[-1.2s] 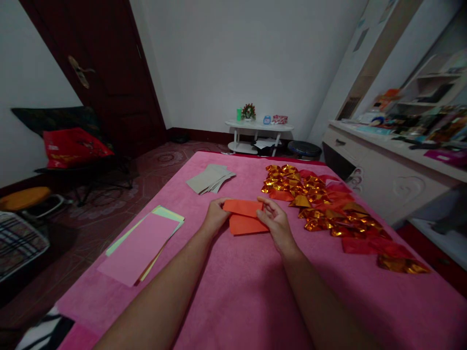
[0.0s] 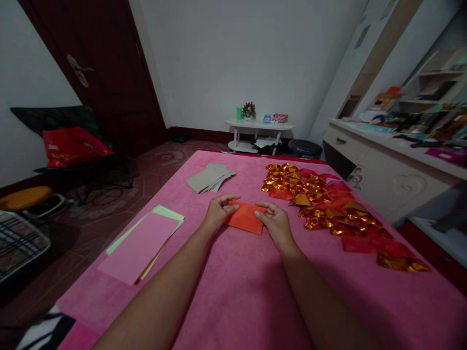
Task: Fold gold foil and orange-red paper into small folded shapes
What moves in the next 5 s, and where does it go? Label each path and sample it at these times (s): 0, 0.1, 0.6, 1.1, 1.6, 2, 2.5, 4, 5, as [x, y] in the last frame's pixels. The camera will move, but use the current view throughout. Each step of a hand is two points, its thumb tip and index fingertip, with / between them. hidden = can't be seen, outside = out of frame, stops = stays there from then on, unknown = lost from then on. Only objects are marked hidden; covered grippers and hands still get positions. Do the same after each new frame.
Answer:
orange-red paper sheet: [246, 217] [247, 218] [246, 209] [248, 216] [251, 211] [250, 211] [249, 214] [249, 229] [241, 238]
left hand: [242, 207]/[240, 198] [242, 207]/[241, 200] [240, 205]/[237, 193] [238, 198]/[242, 195] [237, 197]/[245, 197] [236, 197]/[244, 199] [240, 203]/[239, 188] [249, 214]/[247, 209] [246, 209]/[246, 210]
right hand: [255, 212]/[256, 204] [257, 210]/[258, 204] [255, 213]/[253, 208] [255, 211]/[254, 205] [260, 208]/[259, 201] [259, 208]/[258, 202] [256, 210]/[255, 203] [253, 214]/[256, 203] [250, 217]/[254, 223]

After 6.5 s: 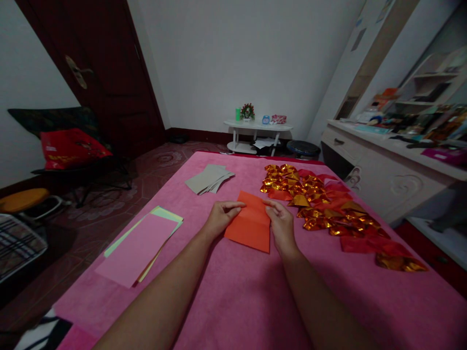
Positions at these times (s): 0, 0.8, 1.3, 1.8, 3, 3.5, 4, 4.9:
orange-red paper sheet: [250, 222] [247, 216] [247, 219] [249, 223] [254, 212] [243, 199] [245, 197] [251, 204]
left hand: [243, 209]/[245, 205] [245, 215]/[243, 202] [243, 209]/[243, 203] [245, 213]/[245, 204] [244, 211]/[242, 201] [227, 193]/[226, 185] [236, 199]/[236, 198] [244, 207]/[243, 205]
right hand: [267, 207]/[264, 201] [255, 215]/[256, 204] [257, 212]/[256, 205] [258, 214]/[266, 195] [268, 205]/[267, 203] [254, 210]/[254, 213] [258, 208]/[254, 208] [263, 208]/[263, 207]

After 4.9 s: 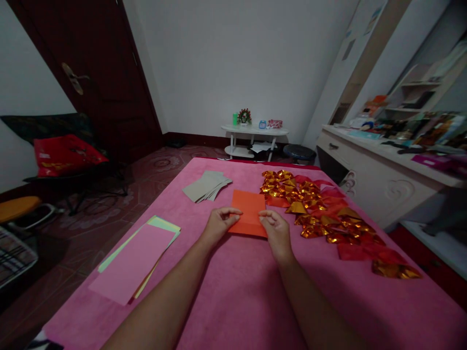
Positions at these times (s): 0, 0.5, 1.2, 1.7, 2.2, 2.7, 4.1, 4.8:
left hand: [242, 217]/[241, 214] [244, 225]/[241, 203] [243, 222]/[242, 210] [243, 218]/[242, 213] [237, 225]/[246, 211] [245, 221]/[246, 212] [245, 223]/[248, 217] [245, 219]/[247, 216]

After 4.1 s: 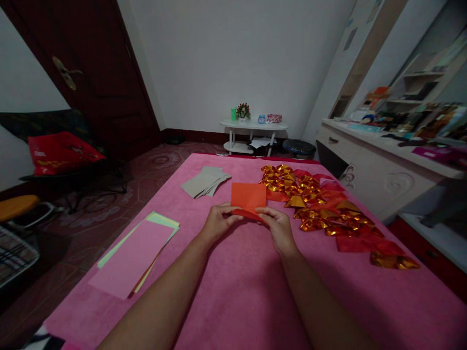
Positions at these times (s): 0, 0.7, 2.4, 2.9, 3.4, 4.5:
orange-red paper sheet: [248, 201] [248, 201] [252, 203] [247, 212] [247, 210] [250, 222]
right hand: [258, 214]/[256, 210] [255, 214]/[254, 212] [270, 205]/[255, 210] [253, 216]/[255, 202] unknown

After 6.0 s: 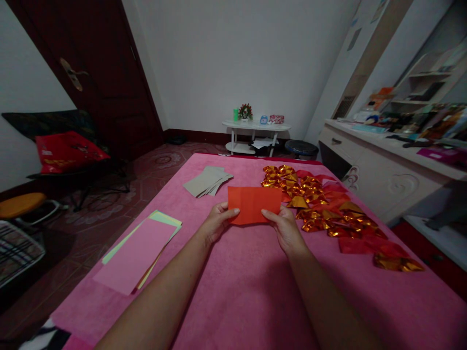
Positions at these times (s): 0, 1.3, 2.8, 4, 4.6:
orange-red paper sheet: [253, 205] [249, 205] [250, 222] [249, 235] [246, 240]
left hand: [240, 211]/[244, 204] [246, 213]/[242, 202] [245, 212]/[242, 215] [243, 206]/[241, 201] [244, 209]/[235, 223]
right hand: [263, 209]/[263, 202] [259, 214]/[255, 209] [261, 210]/[256, 219] [248, 219]/[251, 227] [240, 225]/[244, 235]

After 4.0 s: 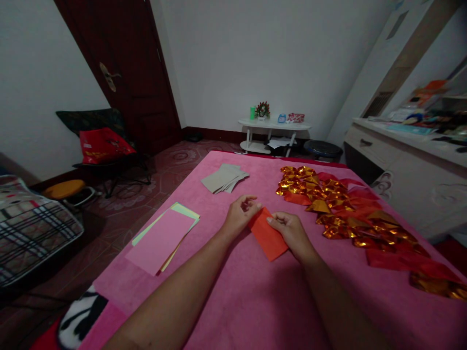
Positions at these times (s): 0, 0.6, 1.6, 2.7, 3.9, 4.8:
orange-red paper sheet: [267, 234] [263, 239] [268, 245] [267, 206] [272, 198] [263, 211]
left hand: [262, 204]/[259, 199] [263, 208]/[252, 221] [276, 216]/[266, 224] [260, 213]/[257, 215] [262, 216]/[268, 197] [254, 216]/[252, 224]
right hand: [267, 218]/[269, 227] [259, 223]/[262, 234] [265, 226]/[266, 233] [286, 209]/[294, 198] [280, 221]/[281, 221] [276, 220]/[274, 224]

